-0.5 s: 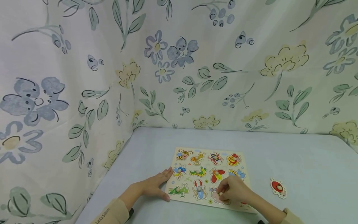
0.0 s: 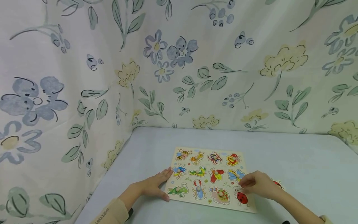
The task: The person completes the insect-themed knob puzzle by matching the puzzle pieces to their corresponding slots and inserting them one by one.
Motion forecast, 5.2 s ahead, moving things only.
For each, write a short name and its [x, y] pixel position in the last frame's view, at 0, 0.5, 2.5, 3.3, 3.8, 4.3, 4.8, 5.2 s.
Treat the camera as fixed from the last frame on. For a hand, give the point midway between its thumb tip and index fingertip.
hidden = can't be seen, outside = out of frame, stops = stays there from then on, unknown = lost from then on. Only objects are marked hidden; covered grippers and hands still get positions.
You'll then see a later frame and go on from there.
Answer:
red ladybug puzzle piece: [278, 185] hidden [267, 192] [262, 196] [256, 198] [249, 198] [246, 198] [244, 196]
right hand: [240, 190] [252, 192] [267, 194] [260, 195] [254, 197] [247, 198] [244, 199] [241, 197]

